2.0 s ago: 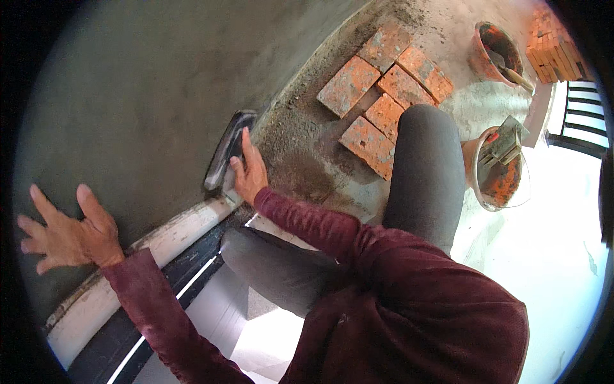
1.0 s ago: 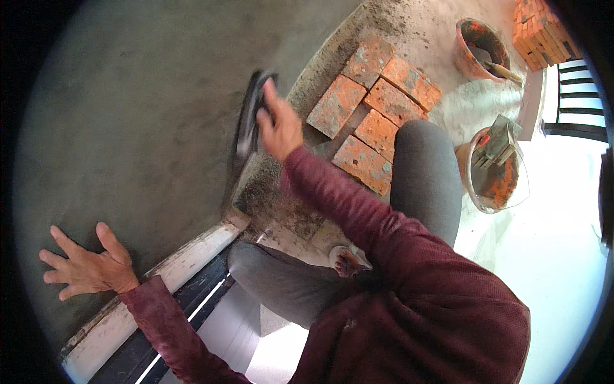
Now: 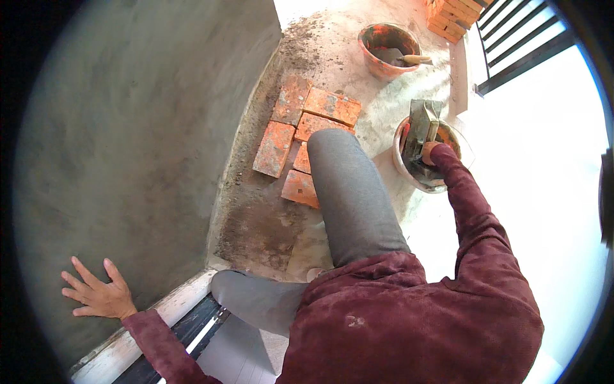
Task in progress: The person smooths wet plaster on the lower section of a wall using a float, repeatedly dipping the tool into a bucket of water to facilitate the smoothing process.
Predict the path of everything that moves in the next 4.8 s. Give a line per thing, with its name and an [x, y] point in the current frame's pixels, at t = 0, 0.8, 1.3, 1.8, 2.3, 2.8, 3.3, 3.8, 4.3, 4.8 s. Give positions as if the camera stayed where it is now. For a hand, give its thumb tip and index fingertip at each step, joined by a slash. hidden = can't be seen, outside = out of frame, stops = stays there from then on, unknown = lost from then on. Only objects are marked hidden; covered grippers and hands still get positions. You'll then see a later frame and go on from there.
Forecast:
dark rectangular plastering float: [429, 170] [196, 192] [190, 195] [190, 140] [226, 123] [236, 125] [219, 160] [239, 120] [384, 48] [388, 60]
left hand: [102, 256]/[73, 254] [93, 252]/[62, 255] [93, 260]/[61, 262] [90, 267]/[59, 271] [88, 264]/[56, 267] unknown
right hand: [427, 160]/[429, 155] [205, 197]/[204, 167] [203, 204]/[197, 179] [202, 149]/[195, 126] [234, 117]/[241, 100] [241, 121]/[249, 105] [225, 157]/[227, 138] [246, 113]/[251, 99] [393, 45]/[386, 39] [399, 58]/[390, 53]

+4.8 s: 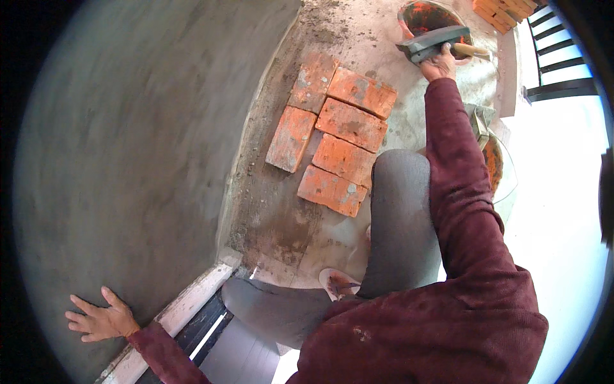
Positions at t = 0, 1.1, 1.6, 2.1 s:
dark rectangular plastering float: [434, 43] [414, 76] [423, 76] [304, 97]
orange bucket of mortar: [432, 27] [421, 63] stops
right hand: [448, 44]/[436, 35] [428, 69]/[423, 67] [434, 72]/[428, 67] [315, 89]/[301, 83]

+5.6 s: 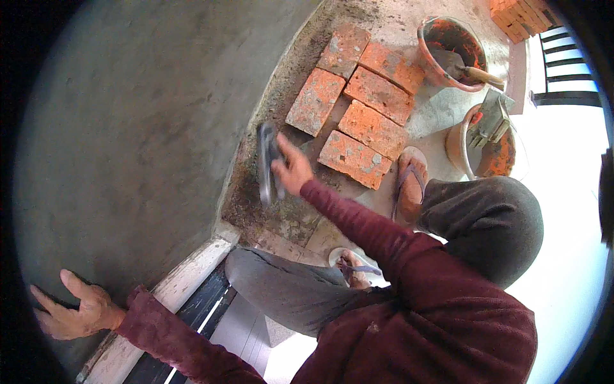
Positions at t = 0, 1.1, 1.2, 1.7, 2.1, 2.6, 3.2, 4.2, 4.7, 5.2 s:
dark rectangular plastering float: [269, 163] [226, 163] [255, 98] [287, 48] [281, 52] [253, 93] [209, 136] [458, 58] [489, 167] [474, 123]
right hand: [272, 165]/[276, 138] [240, 145]/[248, 119] [263, 96]/[273, 76] [294, 49]/[303, 33] [287, 51]/[297, 36] [266, 85]/[276, 63] [220, 137]/[217, 109] [456, 40]/[458, 36] [492, 150]/[494, 146] [481, 117]/[456, 85]

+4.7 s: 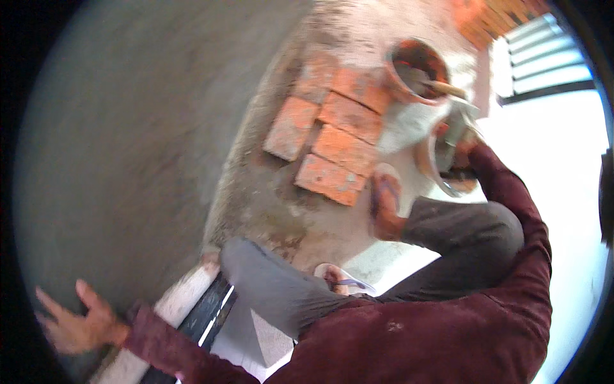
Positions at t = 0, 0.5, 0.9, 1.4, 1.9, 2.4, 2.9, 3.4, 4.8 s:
dark rectangular plastering float: [459, 173] [435, 136] [189, 178] [196, 170] [214, 149] [195, 178] [209, 150] [219, 167] [253, 90]
right hand: [460, 157]/[461, 153] [441, 130]/[416, 103] [208, 184]/[206, 149] [212, 164]/[215, 133] [218, 162]/[223, 132] [208, 175]/[207, 144] [217, 158]/[219, 131] [235, 145]/[238, 119] [257, 99]/[264, 81]

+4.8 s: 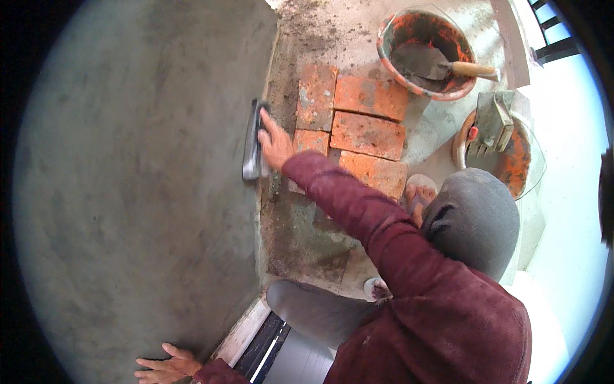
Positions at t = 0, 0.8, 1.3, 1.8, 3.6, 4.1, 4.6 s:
dark rectangular plastering float: [255, 140] [271, 71] [281, 45] [255, 60] [259, 156] [507, 97] [503, 156]
right hand: [262, 148]/[263, 125] [274, 70]/[277, 52] [281, 43]/[283, 28] [263, 52]/[264, 32] [282, 151]/[257, 135] [505, 86]/[472, 49] [501, 141]/[502, 131]

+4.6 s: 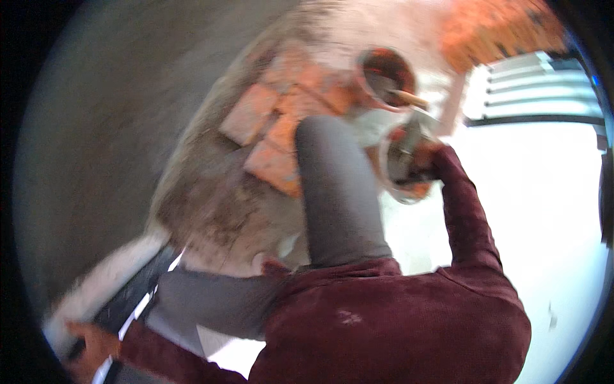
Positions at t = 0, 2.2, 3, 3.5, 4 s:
dark rectangular plastering float: [418, 177] [144, 197] [151, 201] [177, 192] [416, 185]
right hand: [421, 164]/[423, 159] [155, 204]/[149, 176] [169, 203]/[145, 194] [212, 193]/[171, 181] [421, 178]/[424, 171]

